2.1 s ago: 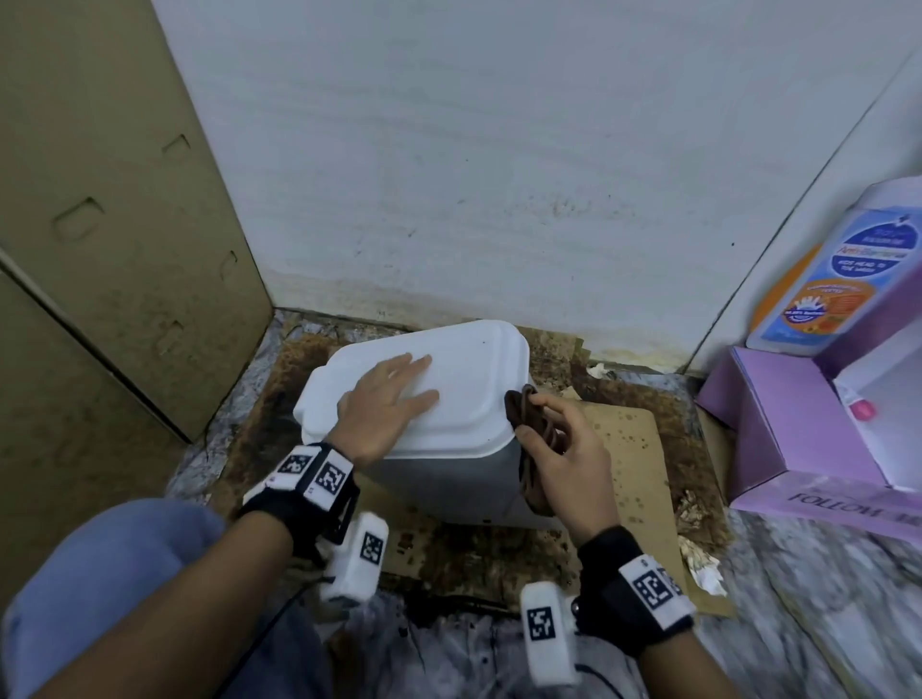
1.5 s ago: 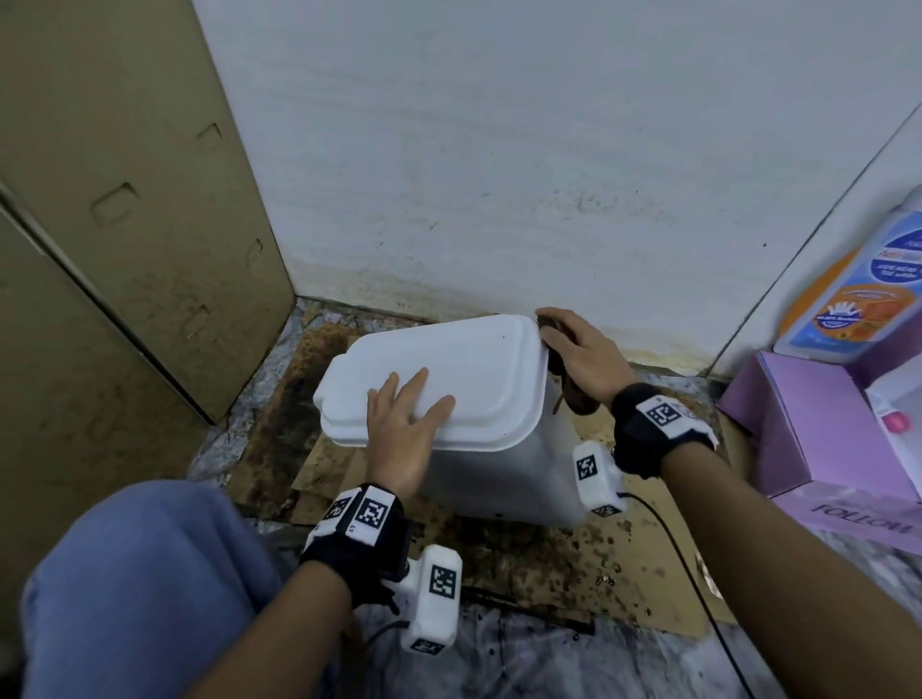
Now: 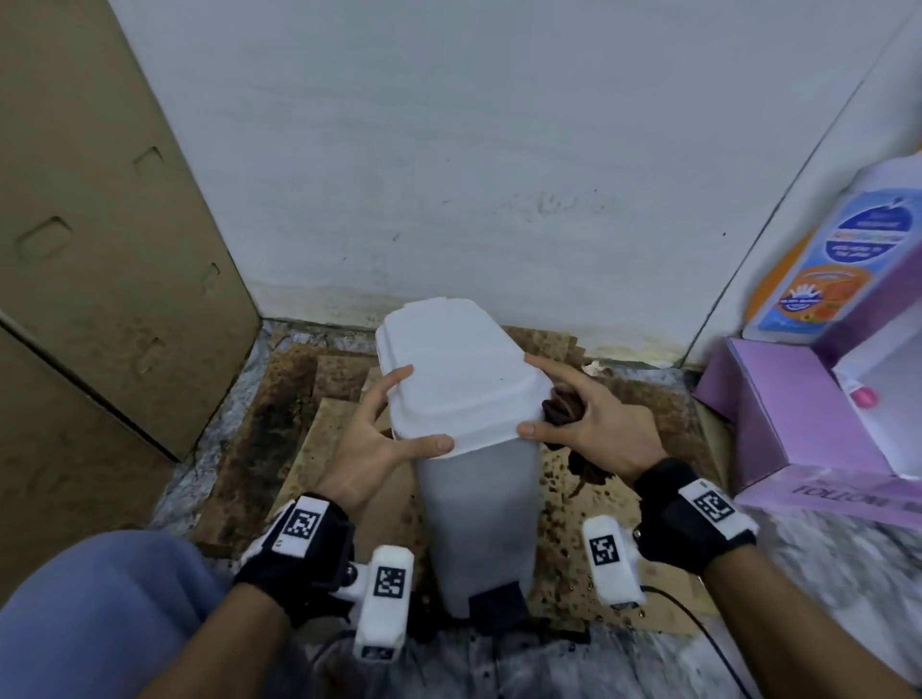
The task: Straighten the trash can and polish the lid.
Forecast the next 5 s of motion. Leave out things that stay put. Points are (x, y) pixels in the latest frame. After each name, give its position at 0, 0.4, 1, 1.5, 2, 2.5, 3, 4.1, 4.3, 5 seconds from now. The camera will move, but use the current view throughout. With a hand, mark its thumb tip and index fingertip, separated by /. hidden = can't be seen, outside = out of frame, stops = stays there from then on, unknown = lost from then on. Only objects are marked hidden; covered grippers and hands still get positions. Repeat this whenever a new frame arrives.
white-lidded gray pedal trash can: (468, 432) (491, 379) (482, 412) (478, 407) (479, 412) (482, 405) stops
dark brown sandpaper sheet: (572, 429) (570, 433) (633, 475) (466, 409) (606, 422) (511, 372) (487, 364) (464, 392) (508, 366) (545, 345)
left hand: (450, 446)/(421, 366) (461, 445)/(451, 358) (448, 486)/(440, 396) (435, 440)/(441, 395) (424, 420)/(440, 397) (448, 387)/(445, 347) stops
right hand: (520, 428)/(525, 358) (529, 446)/(550, 379) (612, 428)/(640, 429) (459, 419)/(477, 406) (602, 379)/(617, 379) (503, 361)/(518, 349) (473, 355)/(494, 342) (468, 399)/(458, 376) (509, 369)/(505, 351) (543, 335)/(548, 323)

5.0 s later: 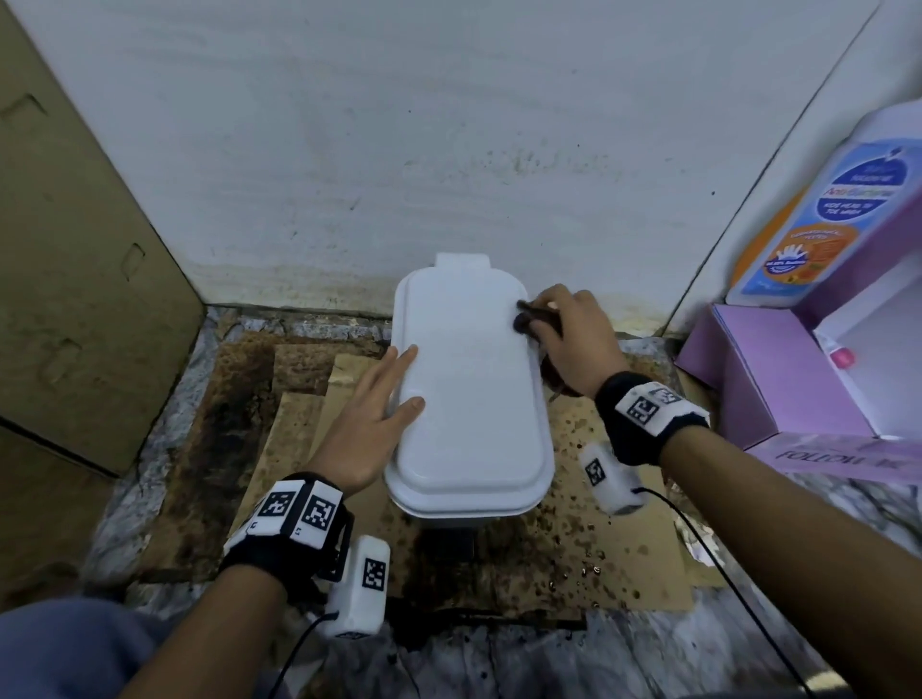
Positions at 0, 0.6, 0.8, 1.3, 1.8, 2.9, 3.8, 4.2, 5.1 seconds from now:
white-lidded gray pedal trash can: (467, 404) (487, 403) (490, 403) (491, 406) (485, 404) (479, 407) (454, 417) (453, 408) (451, 404)
dark brown sandpaper sheet: (537, 329) (534, 332) (542, 377) (602, 393) (543, 389) (525, 374) (462, 351) (385, 391) (377, 465)
left hand: (423, 393)/(418, 342) (495, 417)/(460, 342) (500, 420)/(458, 342) (496, 419)/(464, 342) (490, 418)/(459, 342) (488, 417)/(459, 342) (355, 402)/(377, 397) (349, 391)/(389, 410) (351, 386)/(395, 412)
right hand: (535, 317)/(539, 303) (537, 332)/(528, 314) (544, 377)/(536, 357) (606, 363)/(597, 343) (547, 396)/(535, 378) (537, 381)/(512, 370) (460, 313)/(436, 305) (382, 403)/(389, 389) (387, 493)/(380, 488)

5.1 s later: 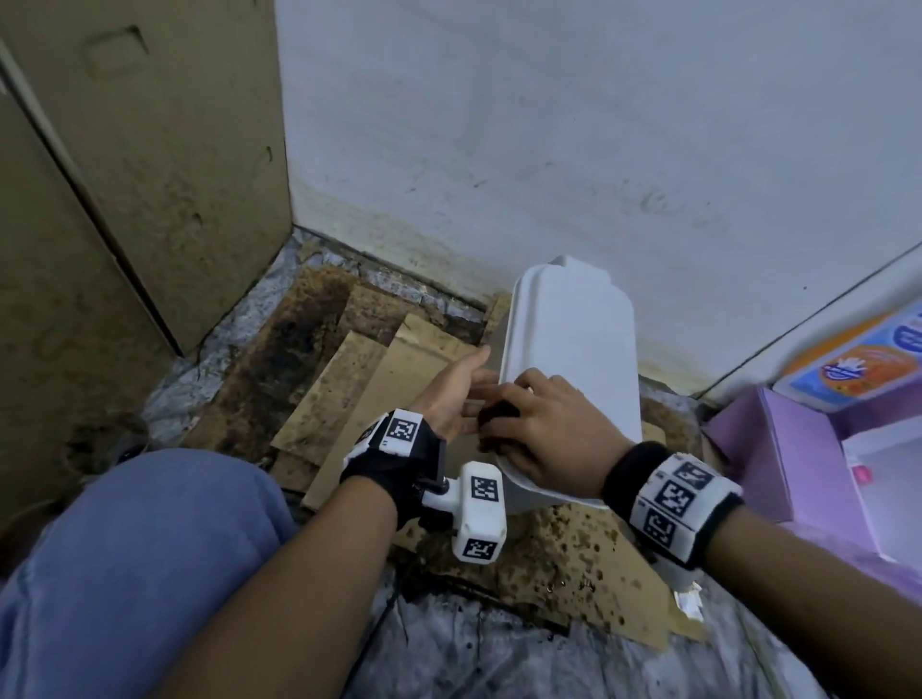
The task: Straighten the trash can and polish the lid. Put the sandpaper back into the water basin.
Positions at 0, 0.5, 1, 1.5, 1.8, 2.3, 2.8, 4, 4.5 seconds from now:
white-lidded gray pedal trash can: (565, 392) (555, 394) (544, 398) (554, 391) (544, 396) (539, 396) (537, 392) (484, 386) (484, 386)
dark brown sandpaper sheet: (496, 422) (662, 451) (647, 480) (666, 482) (657, 485) (659, 498) (686, 506) outside outside
left hand: (485, 346)/(515, 382) (513, 360)/(523, 368) (565, 480)/(525, 363) (566, 458)/(546, 352) (556, 472)/(536, 366) (553, 480)/(534, 370) (558, 428)/(550, 361) outside outside
right hand: (503, 449)/(490, 443) (660, 426)/(640, 415) (615, 456)/(631, 403) (630, 473)/(653, 400) (619, 482)/(642, 410) (620, 488)/(643, 417) (709, 469)/(696, 435) outside outside

